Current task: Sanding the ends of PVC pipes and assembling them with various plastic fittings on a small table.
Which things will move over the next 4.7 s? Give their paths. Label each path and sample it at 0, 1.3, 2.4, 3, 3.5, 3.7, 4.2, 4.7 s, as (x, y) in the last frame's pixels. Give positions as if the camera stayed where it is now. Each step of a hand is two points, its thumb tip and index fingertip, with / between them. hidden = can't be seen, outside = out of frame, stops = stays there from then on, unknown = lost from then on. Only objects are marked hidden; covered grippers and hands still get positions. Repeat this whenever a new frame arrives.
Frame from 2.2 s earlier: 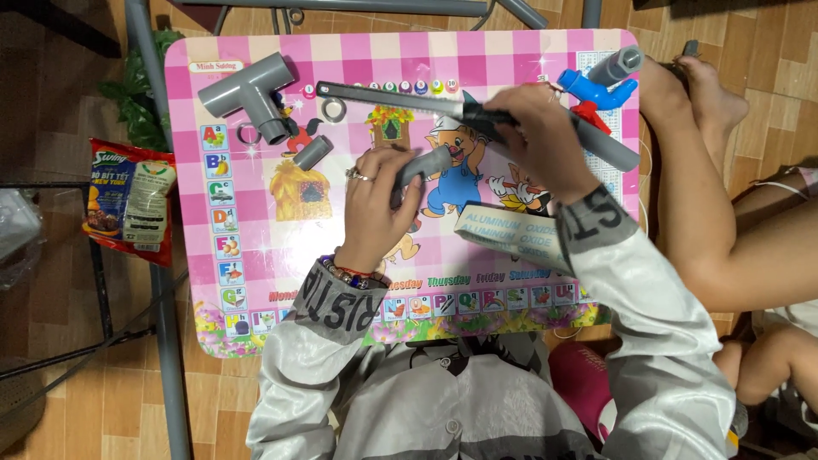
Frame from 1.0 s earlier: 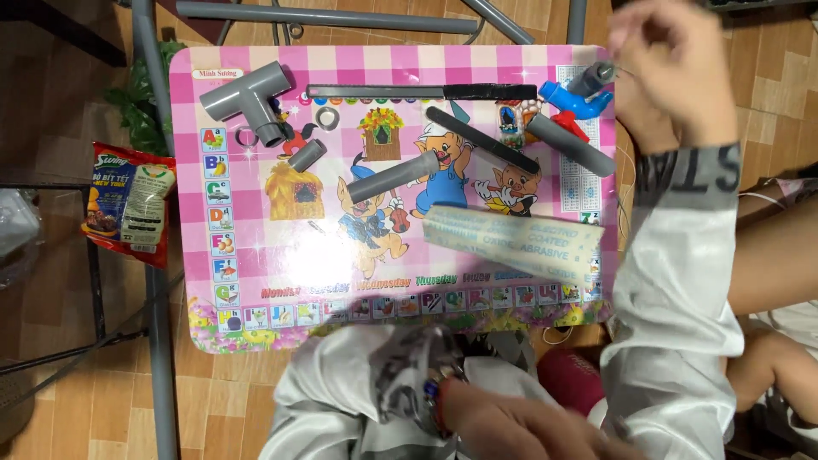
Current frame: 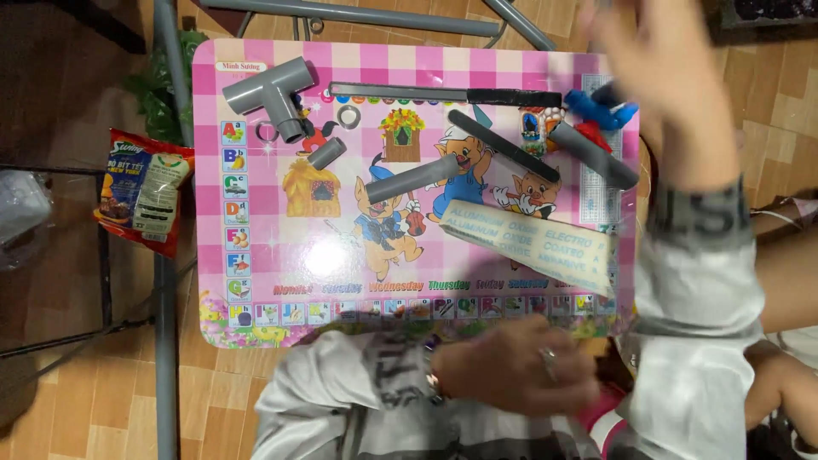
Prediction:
gray PVC pipe with flared end: (412, 179) (468, 220) (463, 224) (457, 223) (457, 214) (429, 207) (413, 204) (413, 208)
folded sandpaper sheet: (528, 244) (541, 235) (542, 223) (523, 233) (526, 235) (546, 222) (562, 221) (560, 223)
left hand: (581, 369)/(575, 374) (473, 244)/(466, 213) (469, 241)/(463, 210) (465, 236)/(458, 209) (473, 229)/(464, 199) (434, 189)/(444, 184) (381, 159)/(423, 197) (373, 160)/(423, 203)
right hand: (550, 92)/(559, 24) (485, 271)/(483, 253) (482, 269)/(493, 258) (483, 262)/(482, 255) (478, 267)/(490, 254) (499, 236)/(500, 248) (489, 222)/(489, 245) (482, 220)/(485, 238)

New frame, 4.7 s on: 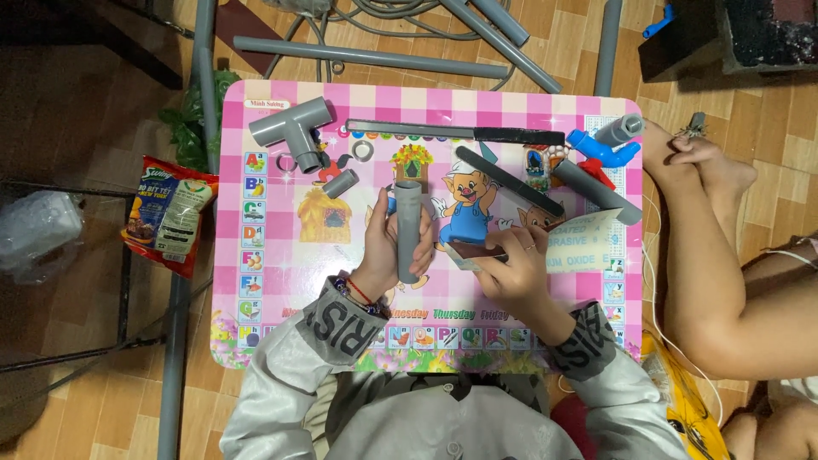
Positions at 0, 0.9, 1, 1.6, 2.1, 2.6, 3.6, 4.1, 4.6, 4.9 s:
gray PVC pipe with flared end: (408, 231) (412, 232) (412, 231) (419, 231) (457, 258) (453, 256) (460, 252) (454, 247) (433, 250) (429, 239)
folded sandpaper sheet: (543, 248) (544, 251) (544, 251) (548, 247) (530, 246) (517, 251) (533, 254) (529, 241) (534, 243) (506, 232)
left hand: (375, 189)/(420, 229) (386, 193)/(428, 227) (387, 193)/(429, 226) (403, 198)/(439, 215) (461, 289)/(471, 229) (458, 268)/(466, 220) (455, 265)/(466, 219) (450, 260)/(456, 219) (462, 256)/(452, 217) (450, 252)/(459, 211)
right hand: (474, 246)/(477, 264) (472, 249)/(466, 256) (469, 250)/(466, 256) (469, 247)/(473, 254) (491, 252)/(490, 258) (465, 265)/(450, 262) (463, 263)/(451, 259) (479, 245)/(468, 242) (458, 267)/(460, 250) (520, 187)/(511, 175)

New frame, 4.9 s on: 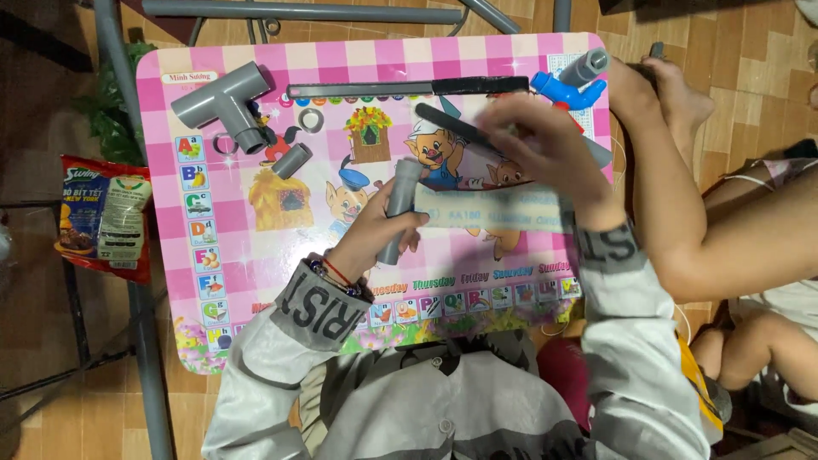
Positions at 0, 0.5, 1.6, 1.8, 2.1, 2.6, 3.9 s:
gray PVC pipe with flared end: (399, 211) (402, 212) (388, 199) (390, 198) (352, 176) (397, 210) (392, 203)
black-handled hand saw: (409, 88) (396, 85) (476, 199) (452, 202) (377, 121) (418, 150) (687, 222)
left hand: (423, 222)/(427, 176) (422, 223)/(431, 176) (377, 191)/(388, 156) (377, 191)/(387, 157) (385, 191)/(362, 154) (431, 229)/(408, 181) (424, 220)/(409, 169)
right hand: (491, 144)/(480, 131) (467, 86)/(466, 69) (548, 218)/(517, 201) (562, 208)/(523, 191) (565, 137)/(518, 134) (439, 262)/(460, 290) (653, 260)/(656, 275)

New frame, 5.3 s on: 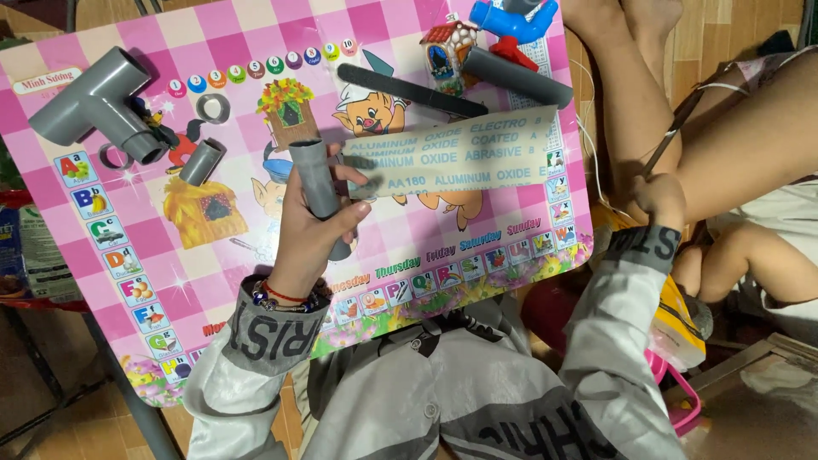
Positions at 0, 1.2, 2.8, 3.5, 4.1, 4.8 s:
gray PVC pipe with flared end: (320, 194) (322, 191) (328, 190) (322, 190) (302, 190) (173, 196)
black-handled hand saw: (667, 138) (678, 151) (703, 177) (638, 121) (377, 86) (339, 52)
left hand: (366, 204)/(336, 146) (368, 208)/(336, 145) (379, 207)/(343, 146) (369, 204)/(336, 142) (307, 166)/(305, 140) (165, 171)/(149, 161)
right hand: (636, 187)/(640, 203) (664, 189)/(660, 208) (713, 199)/(730, 214) (733, 211)/(727, 250) (371, 174)/(352, 195) (261, 182)/(260, 145)

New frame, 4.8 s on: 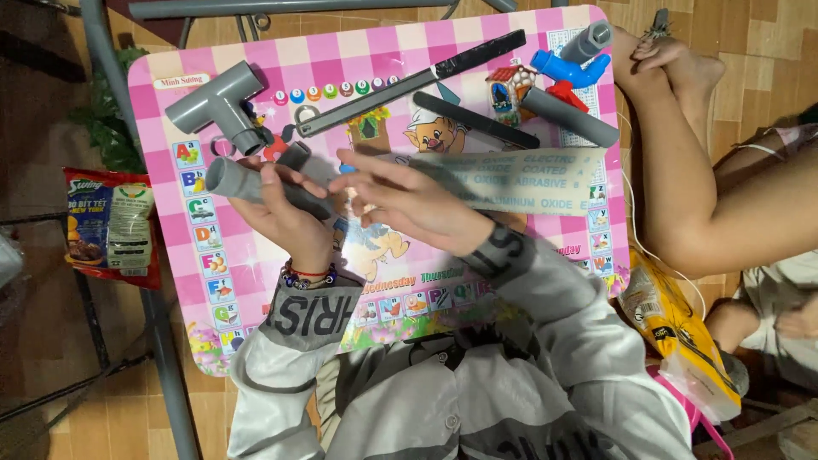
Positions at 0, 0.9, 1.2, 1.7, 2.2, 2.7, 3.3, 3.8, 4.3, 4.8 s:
gray PVC pipe with flared end: (266, 189) (387, 184) (386, 184) (404, 214) (412, 225) (411, 223) (416, 214) (420, 214) (397, 242) (388, 249)
folded sandpaper sheet: (514, 180) (514, 180) (514, 180) (526, 189) (486, 202) (593, 190) (492, 206) (505, 207) (520, 191) (522, 191)
left hand: (265, 167)/(252, 158) (421, 188)/(401, 159) (414, 187)/(383, 150) (386, 184)/(408, 151) (401, 202)/(422, 165) (431, 227)/(425, 191) (430, 217)/(422, 199) (432, 210)/(428, 199) (383, 203)/(432, 224) (361, 184)/(396, 250)
right hand: (355, 181)/(344, 154) (493, 133)/(487, 136) (450, 233)/(453, 138) (456, 187)/(437, 181) (449, 229)/(445, 219) (556, 240)/(565, 222) (446, 235)/(442, 233) (452, 250)/(452, 226) (443, 197)/(468, 200) (452, 198)/(448, 201)

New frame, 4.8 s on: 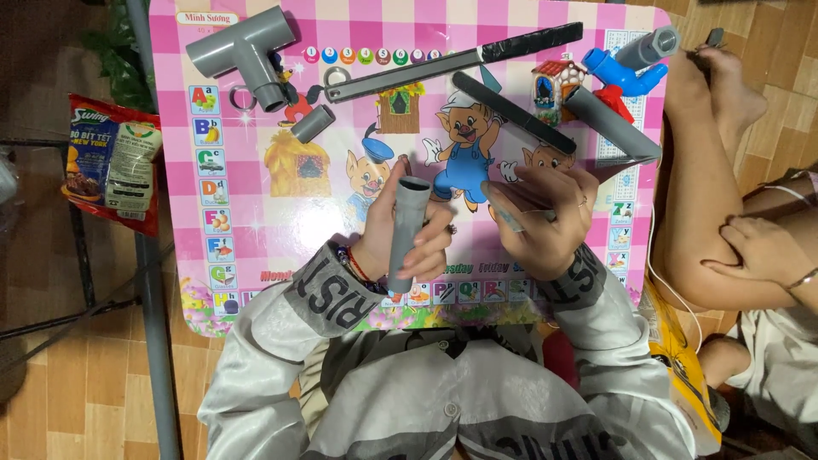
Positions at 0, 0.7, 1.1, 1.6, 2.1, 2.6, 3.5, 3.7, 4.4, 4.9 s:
gray PVC pipe with flared end: (406, 233) (435, 222) (447, 209) (450, 204) (447, 189) (446, 185) (460, 204) (458, 207) (449, 201) (455, 192)
folded sandpaper sheet: (562, 194) (570, 190) (566, 193) (556, 197) (554, 196) (552, 191) (548, 188) (540, 187) (547, 195) (543, 200)
left hand: (388, 159)/(416, 236) (402, 166)/(459, 191) (457, 206)/(471, 168) (464, 220)/(472, 200) (460, 207)/(465, 191) (458, 204)/(465, 189) (474, 219)/(473, 199) (472, 225)/(471, 197) (458, 211)/(452, 185) (453, 207)/(447, 174)
right hand: (487, 190)/(483, 193) (485, 173)/(478, 173) (490, 185)/(477, 190) (469, 213)/(471, 206) (475, 203)/(456, 185) (484, 192)/(452, 186) (504, 177)/(499, 172) (499, 180)/(496, 170) (479, 198)/(448, 191) (489, 189)/(457, 183)

